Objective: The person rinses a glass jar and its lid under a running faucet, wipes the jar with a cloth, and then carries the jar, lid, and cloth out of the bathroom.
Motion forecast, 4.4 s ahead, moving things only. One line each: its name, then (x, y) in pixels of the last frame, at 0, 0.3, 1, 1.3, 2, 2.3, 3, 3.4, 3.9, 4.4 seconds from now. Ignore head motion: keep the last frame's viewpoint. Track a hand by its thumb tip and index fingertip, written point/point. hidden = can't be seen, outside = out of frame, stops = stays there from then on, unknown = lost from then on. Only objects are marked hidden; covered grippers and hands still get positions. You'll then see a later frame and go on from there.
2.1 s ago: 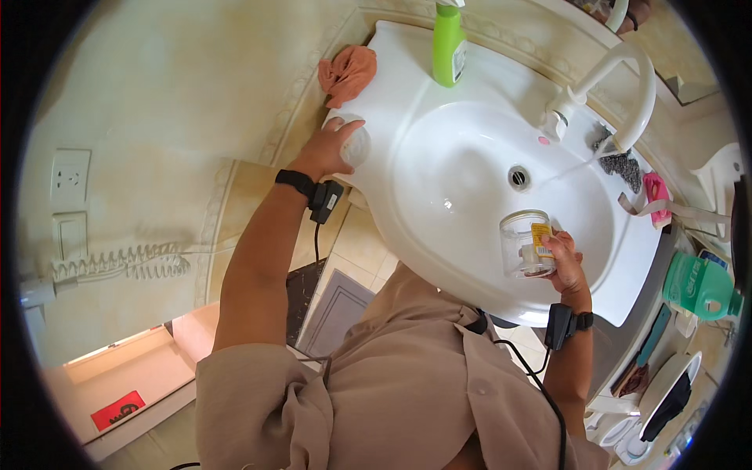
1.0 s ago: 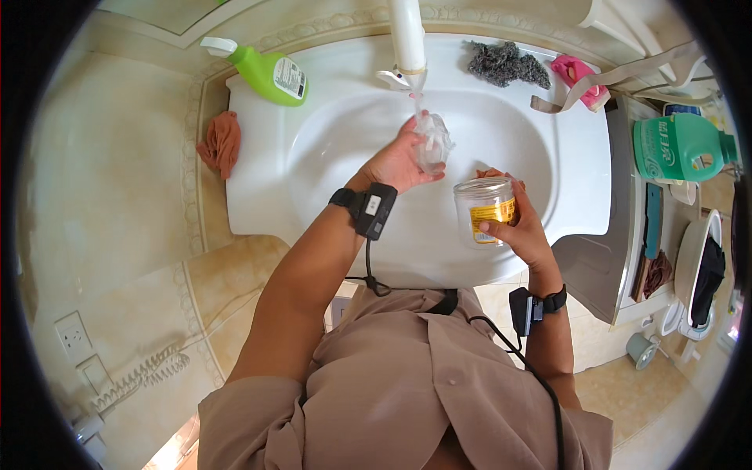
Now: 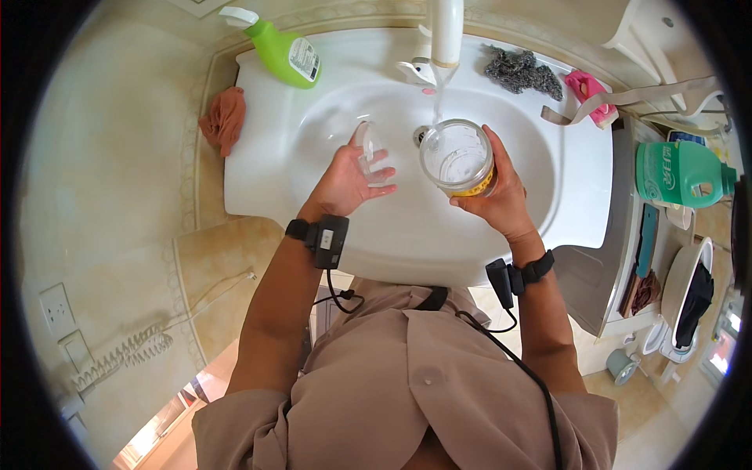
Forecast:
clear jar with yellow label: (458, 159) (461, 135) (425, 188) (411, 199) (429, 215) (445, 218) (400, 237) (394, 215) (377, 233) (406, 220)
clear round jar lid: (368, 150) (368, 140) (366, 139) (374, 160) (423, 79) (412, 70) (321, 228) (330, 247) (320, 238) (353, 215)
left hand: (361, 145)/(367, 128) (341, 146)/(367, 124) (371, 147)/(371, 126) (385, 180)/(391, 149) (415, 81)/(421, 78) (408, 67)/(418, 66) (296, 241)/(309, 203) (341, 270)/(312, 223) (335, 259)/(314, 214) (327, 221)/(351, 190)
right hand: (454, 202)/(482, 131) (468, 168)/(485, 110) (450, 160)/(429, 168) (433, 165)/(405, 174) (455, 200)/(438, 195) (487, 202)/(447, 187) (414, 238)/(406, 167) (410, 182)/(384, 199) (393, 198)/(368, 218) (442, 191)/(393, 220)

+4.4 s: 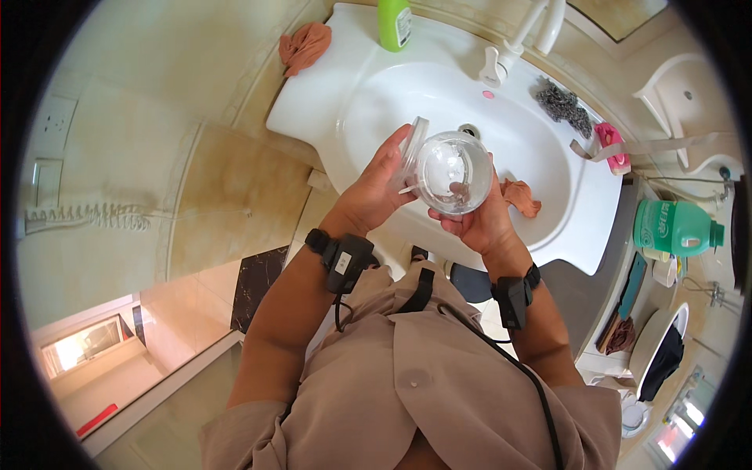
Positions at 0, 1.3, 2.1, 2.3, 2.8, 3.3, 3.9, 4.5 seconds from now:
clear jar with yellow label: (452, 173) (422, 148) (359, 189) (332, 207) (268, 202) (345, 112) (364, 98) (324, 142)
clear round jar lid: (410, 150) (404, 139) (331, 205) (308, 228) (239, 230) (295, 136) (314, 119) (292, 155)
small orange cloth: (521, 197) (508, 190) (483, 143) (461, 190) (464, 202) (448, 135) (467, 98) (446, 173)
left hand: (392, 141)/(411, 134) (414, 141)/(400, 114) (300, 200)/(311, 179) (280, 228)/(293, 204) (224, 238)/(238, 227) (269, 139)/(295, 134) (289, 124)/(322, 127) (272, 150)/(284, 138)
right hand: (492, 155)/(438, 172) (506, 195)/(510, 179) (493, 137)/(497, 124) (451, 185)/(448, 165) (444, 185)/(461, 189) (422, 96)/(448, 110) (439, 60)/(472, 77) (482, 167)/(478, 166)

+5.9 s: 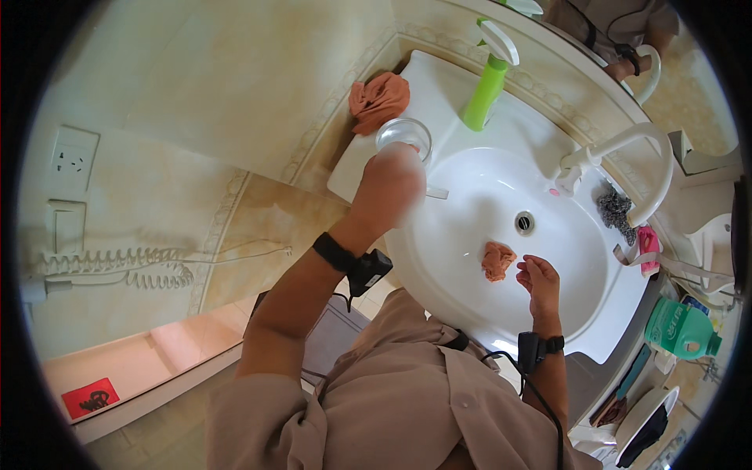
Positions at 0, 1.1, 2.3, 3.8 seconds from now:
small orange cloth: (497, 261) (497, 261) (546, 231) (560, 236)
left hand: (414, 194)/(414, 188) (495, 224)/(498, 222) (550, 233)/(550, 220) (552, 230)/(554, 216)
right hand: (529, 261)/(524, 258) (570, 208)/(586, 172) (568, 229)/(551, 216) (594, 220)/(576, 209)

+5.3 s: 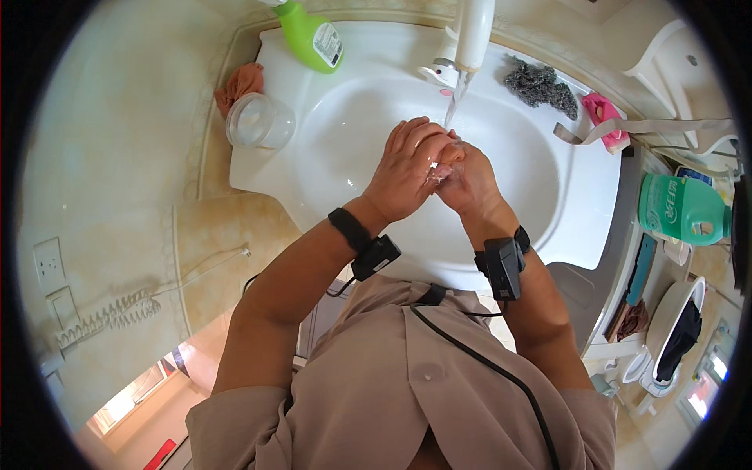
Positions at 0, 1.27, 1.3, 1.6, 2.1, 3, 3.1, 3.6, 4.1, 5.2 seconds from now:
small orange cloth: (449, 156) hidden hidden (450, 155) (446, 137) (451, 134) (452, 134) (455, 132) (447, 131) (458, 142)
left hand: (447, 167)/(452, 136) (469, 150)/(466, 119) (462, 140)/(456, 113) (456, 164)/(463, 133) (453, 108)/(458, 122) (446, 155)/(450, 124) (461, 154)/(463, 124) (439, 143)/(460, 119) (452, 95)/(453, 116) (442, 144)/(442, 123)
right hand: (445, 140)/(432, 132) (457, 125)/(432, 125) (451, 125)/(425, 124) (482, 124)/(445, 119) (514, 132)/(489, 123) (457, 127)/(436, 129) (458, 127)/(435, 128) (472, 111)/(440, 105) (473, 109)/(445, 107) (471, 121)/(460, 123)

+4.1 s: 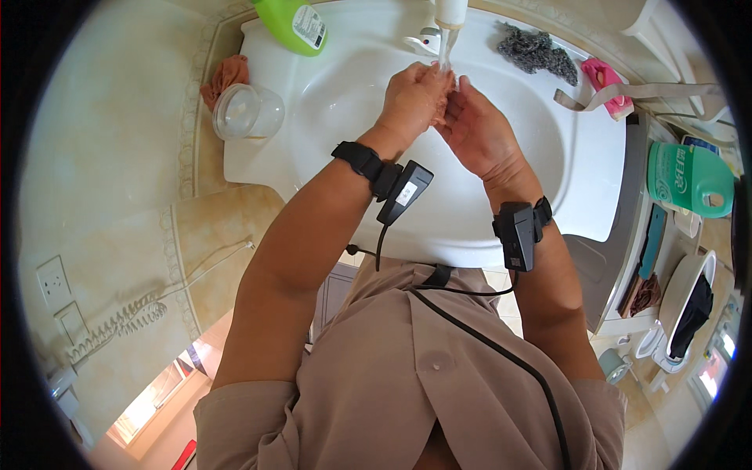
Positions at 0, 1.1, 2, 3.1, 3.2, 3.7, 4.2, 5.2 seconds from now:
small orange cloth: (443, 103) (455, 114) (428, 136) (434, 131) (438, 132) (442, 108) hidden hidden
left hand: (445, 65)/(448, 87) (439, 118)/(437, 96) (388, 85)/(398, 87) (407, 100)/(410, 96) (422, 99)/(426, 97) (440, 112)/(449, 102) (466, 150)/(464, 116) (442, 118)/(442, 95)
right hand: (469, 79)/(439, 78) (467, 91)/(455, 93) (465, 122)/(462, 101) (461, 120)/(451, 124) (462, 117)/(442, 121) (451, 104)/(436, 96) (466, 110)/(440, 109) (439, 117)/(412, 110)

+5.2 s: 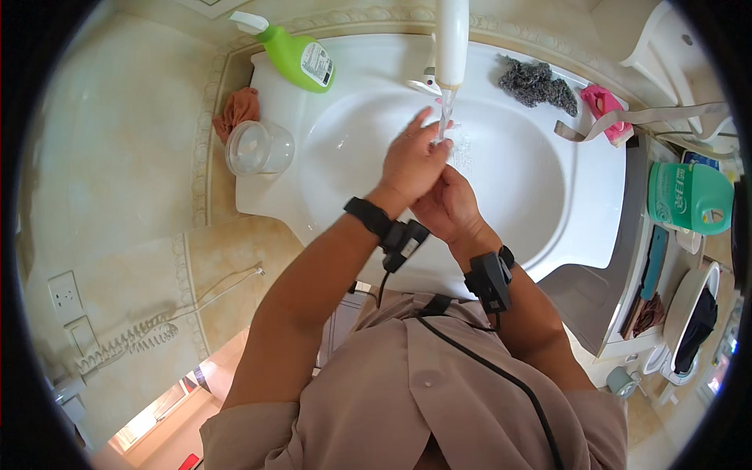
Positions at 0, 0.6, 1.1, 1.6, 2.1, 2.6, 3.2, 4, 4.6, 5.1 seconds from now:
small orange cloth: hidden (452, 150) (445, 158) (439, 165) (432, 179) (425, 192) (429, 157) (431, 150) (429, 150) (433, 158)
left hand: (445, 155)/(446, 132) (452, 156)/(456, 141) (432, 140)/(438, 139) (441, 157)/(448, 132) (446, 148)/(443, 131) (422, 133)/(437, 143) (421, 128)/(442, 130) (429, 127)/(439, 130) (397, 112)/(418, 122) (421, 113)/(450, 120)
right hand: (442, 154)/(416, 148) (464, 149)/(437, 137) (445, 140)/(423, 138) (453, 135)/(434, 132) (443, 134)/(420, 136) (428, 140)/(415, 156) (442, 135)/(432, 122) (442, 143)/(429, 144) (477, 141)/(469, 142) (446, 170)/(454, 151)

